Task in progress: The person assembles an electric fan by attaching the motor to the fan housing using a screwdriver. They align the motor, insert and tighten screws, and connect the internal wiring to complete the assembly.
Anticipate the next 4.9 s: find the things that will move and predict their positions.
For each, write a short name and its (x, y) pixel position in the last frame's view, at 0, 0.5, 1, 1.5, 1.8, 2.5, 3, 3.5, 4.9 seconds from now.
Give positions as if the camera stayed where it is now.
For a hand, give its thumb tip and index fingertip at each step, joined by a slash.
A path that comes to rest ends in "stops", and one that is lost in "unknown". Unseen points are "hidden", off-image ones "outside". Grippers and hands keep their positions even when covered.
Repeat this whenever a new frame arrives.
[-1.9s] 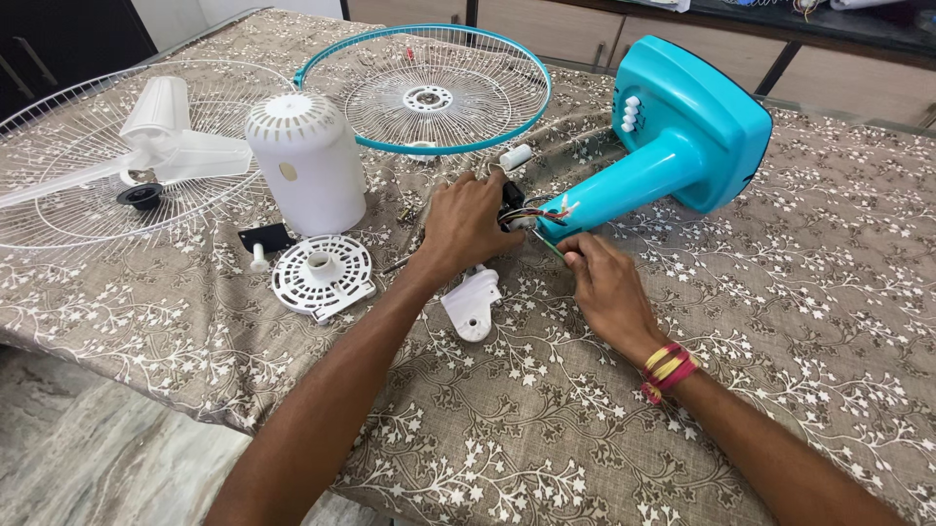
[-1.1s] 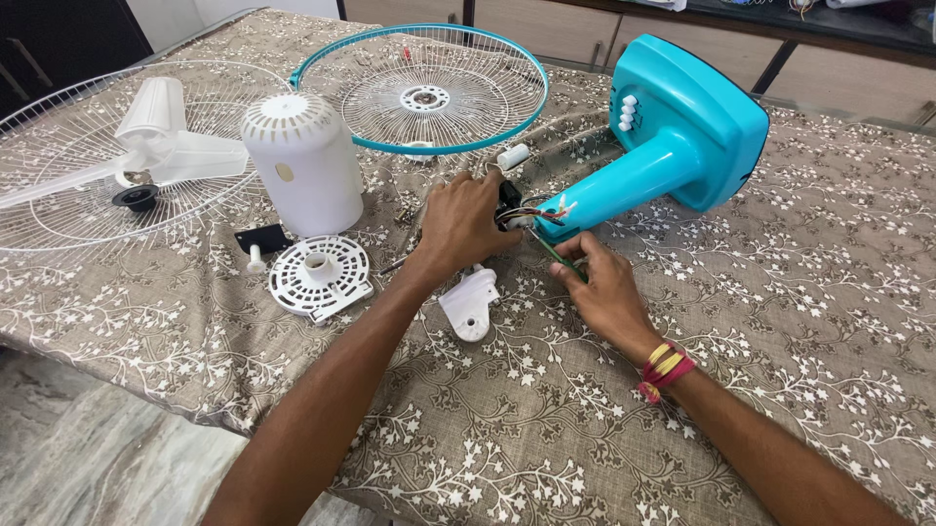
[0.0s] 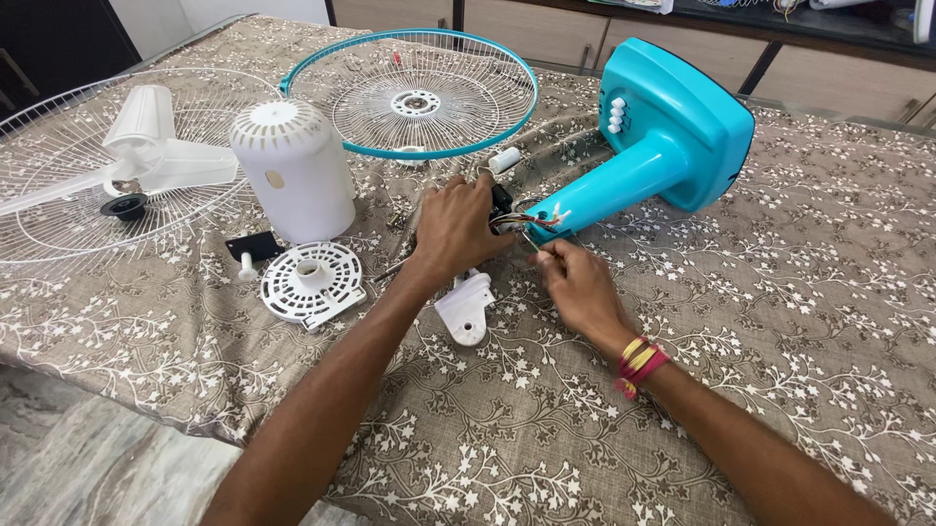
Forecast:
metal fan motor with wires: (488, 215) (488, 216) (488, 216) (486, 223) (480, 230) (474, 224) (467, 222) stops
white plastic neck bracket: (464, 308) (464, 308) (464, 308) (464, 308) (464, 308) (474, 294) (491, 274) (499, 274) (530, 249)
green-handled screwdriver: (535, 247) (534, 247) (533, 244) (553, 250) (546, 256) (497, 298) (514, 279) (533, 273) (569, 248)
left hand: (512, 243)/(482, 198) (512, 244)/(481, 201) (508, 243)/(482, 199) (506, 182)/(493, 180) (492, 193)/(484, 195) (478, 178)/(467, 185) (466, 179)/(454, 205) (463, 179)/(451, 198) (469, 185)/(440, 182)
right hand: (547, 256)/(540, 265) (543, 246)/(538, 272) (546, 242)/(544, 261) (536, 263)/(555, 272) (532, 267)/(538, 243) (456, 338)/(497, 257) (489, 304)/(508, 253) (497, 310)/(503, 245) (541, 285)/(532, 231)

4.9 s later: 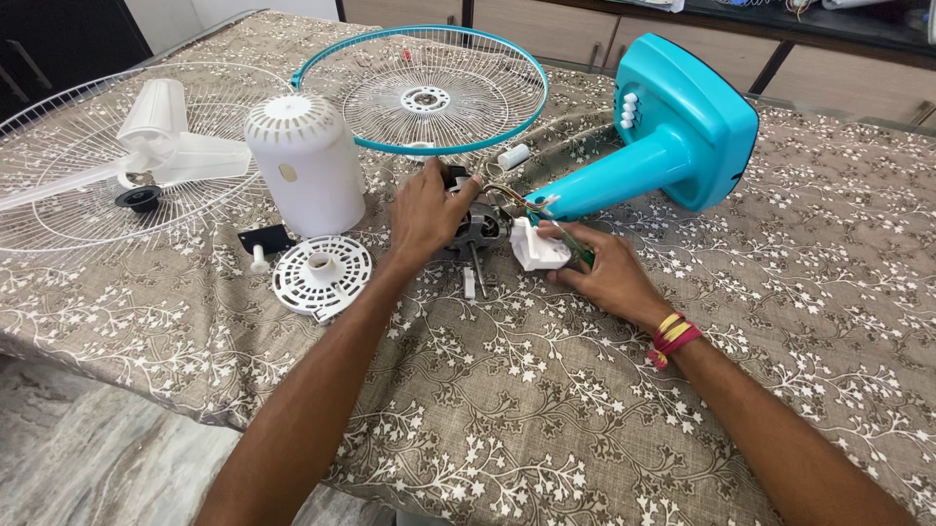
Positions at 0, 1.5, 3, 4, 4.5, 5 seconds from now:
turquoise fan base with stand: (665, 145) (665, 145) (665, 145) (667, 142) (677, 150) (698, 173)
metal fan motor with wires: (471, 222) (469, 223) (475, 227) (453, 209) (449, 209) (467, 206)
white plastic neck bracket: (537, 247) (536, 256) (508, 289) (508, 289) (508, 289) (498, 256)
green-handled screwdriver: (575, 247) (571, 249) (577, 285) (589, 291) stops
left hand: (476, 183)/(447, 180) (477, 179)/(458, 192) (492, 197)/(469, 182) (553, 261)/(508, 239) (550, 236)/(516, 207) (514, 243)/(510, 216)
right hand: (547, 283)/(539, 229) (528, 290)/(538, 237) (571, 280)/(583, 269) (590, 224)/(560, 178) (606, 254)/(570, 210) (585, 258)/(561, 197)

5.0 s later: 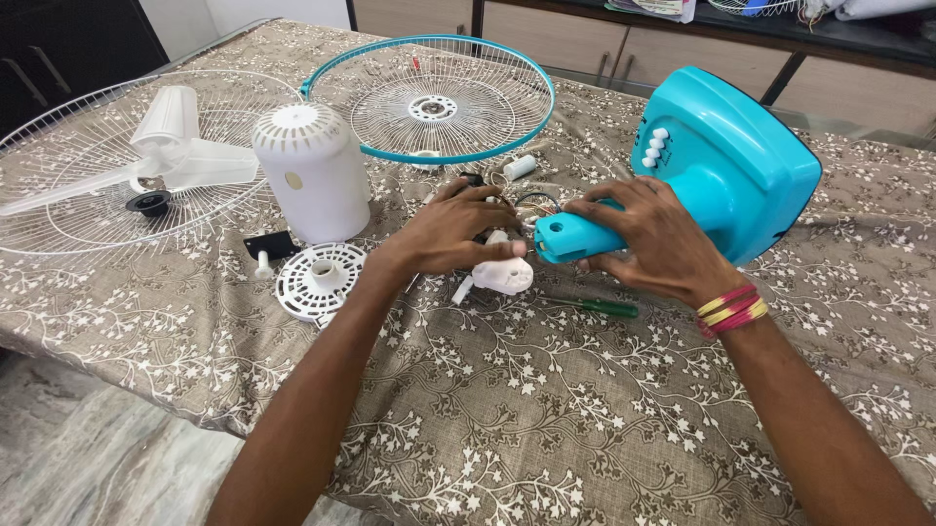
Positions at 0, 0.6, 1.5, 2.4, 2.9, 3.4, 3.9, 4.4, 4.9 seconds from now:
white plastic neck bracket: (502, 269) (522, 244) (530, 228) (529, 233) (523, 233) stops
left hand: (518, 254)/(515, 226) (511, 284)/(505, 213) (520, 270)/(504, 199) (520, 268)/(503, 199) (521, 269)/(503, 201) (521, 258)/(500, 207) (517, 261)/(499, 212) (516, 262)/(503, 212) (515, 259)/(504, 205)
right hand: (590, 269)/(566, 208) (599, 268)/(577, 204) (597, 251)/(577, 188) (596, 252)/(567, 200) (589, 257)/(554, 204) (586, 269)/(558, 228) (584, 269)/(559, 230) (584, 269)/(558, 227) (568, 264)/(549, 211)

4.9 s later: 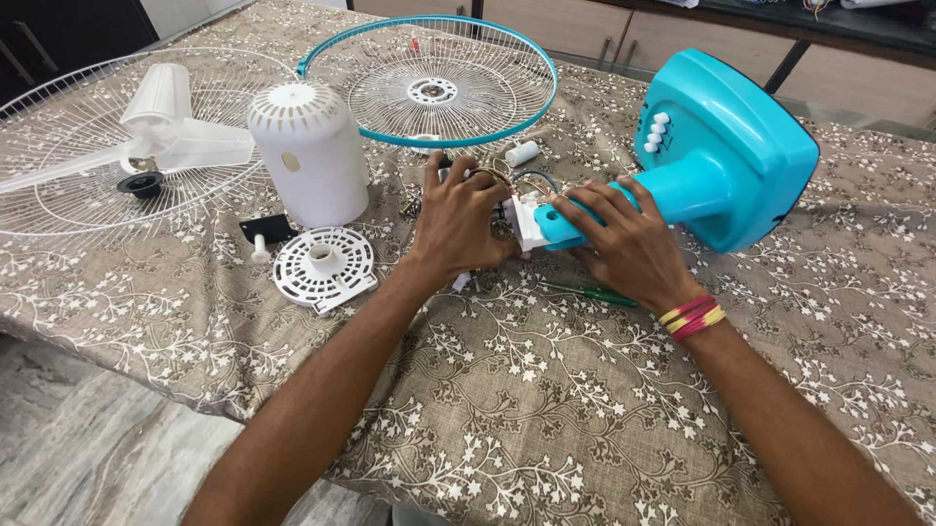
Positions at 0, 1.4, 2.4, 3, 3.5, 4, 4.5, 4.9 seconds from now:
left hand: (517, 248)/(507, 193) (390, 166)/(405, 152) (407, 149)/(403, 134) (552, 225)/(549, 203) (550, 209)/(531, 232) (547, 208)/(530, 226) (561, 265)/(554, 255) (555, 260)/(556, 218)
right hand: (570, 253)/(553, 199) (633, 201)/(638, 192) (646, 182)/(650, 174) (570, 210)/(561, 221) (565, 237)/(575, 229) (570, 230)/(578, 220) (586, 214)/(590, 210) (585, 215)/(589, 209)

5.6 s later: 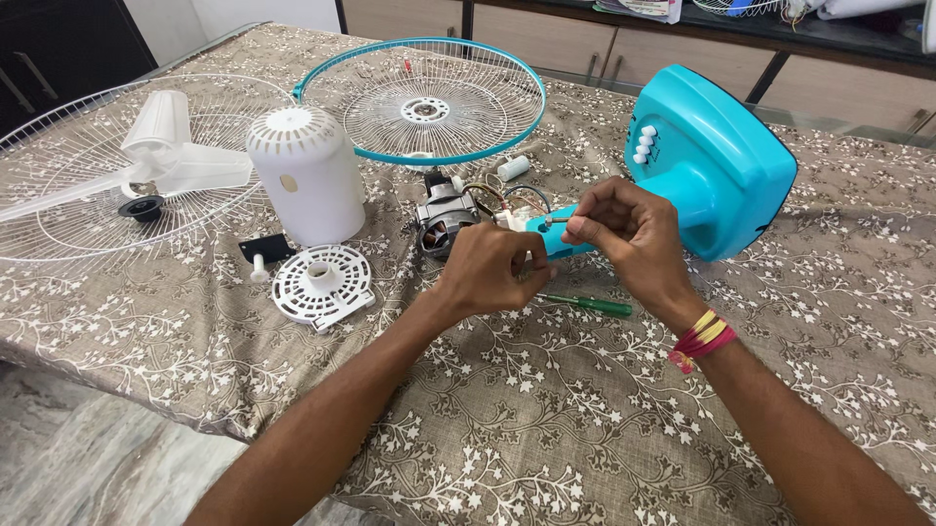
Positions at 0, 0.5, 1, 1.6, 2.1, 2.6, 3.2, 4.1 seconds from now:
long metal bolt: (557, 221) (556, 224) (557, 224) (552, 224) (551, 223) (518, 349) (535, 315) (558, 269)
left hand: (552, 274)/(544, 264) (542, 262)/(538, 243) (547, 233)/(551, 220) (539, 238)/(541, 213) (530, 232)/(536, 207) (519, 225)/(519, 220) (522, 230)/(522, 224) (553, 265)/(549, 259)
right hand: (574, 222)/(580, 216) (574, 224)/(578, 217) (572, 224)/(578, 218) (569, 228)/(573, 221) (568, 227)/(574, 220) (535, 357)/(540, 343) (543, 346)/(540, 343) (554, 282)/(566, 273)

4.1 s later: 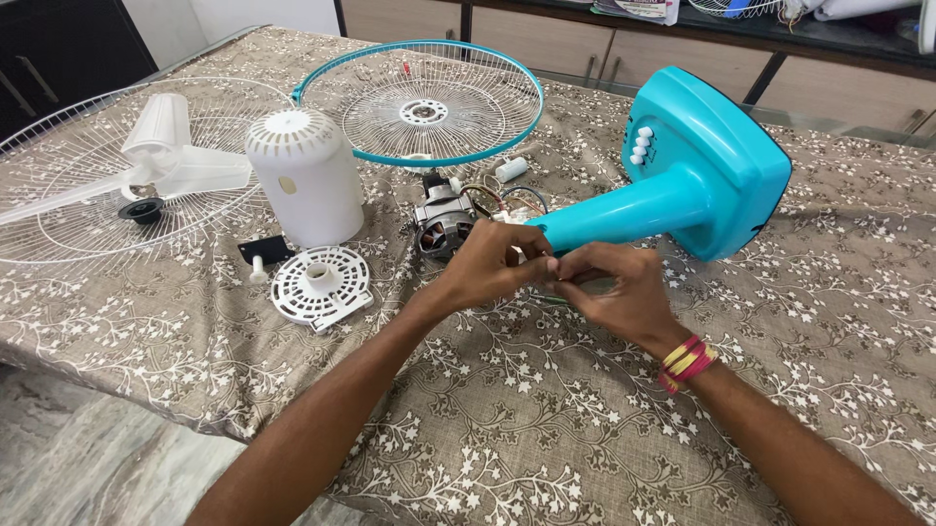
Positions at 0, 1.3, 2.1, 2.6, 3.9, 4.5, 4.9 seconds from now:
turquoise fan base with stand: (684, 186) (684, 186) (684, 186) (684, 186) (684, 186) (674, 170) (662, 147)
white plastic neck bracket: (509, 219) (526, 252) (526, 252) (526, 252) (535, 249) (530, 240) (520, 222)
long metal bolt: (556, 270) (569, 266) hidden hidden (551, 259) (551, 248) (551, 241)
left hand: (551, 265)/(547, 260) (521, 268)/(536, 220) (525, 270)/(539, 224) (529, 270)/(542, 229) (511, 252)/(539, 216) (519, 246)/(527, 218) (512, 235)/(517, 200)
right hand: (552, 283)/(563, 274) (570, 272)/(557, 249) (572, 260)/(562, 245) (569, 264)/(555, 249) (552, 270)/(546, 263) (556, 264)/(545, 256) (550, 250)/(553, 245)

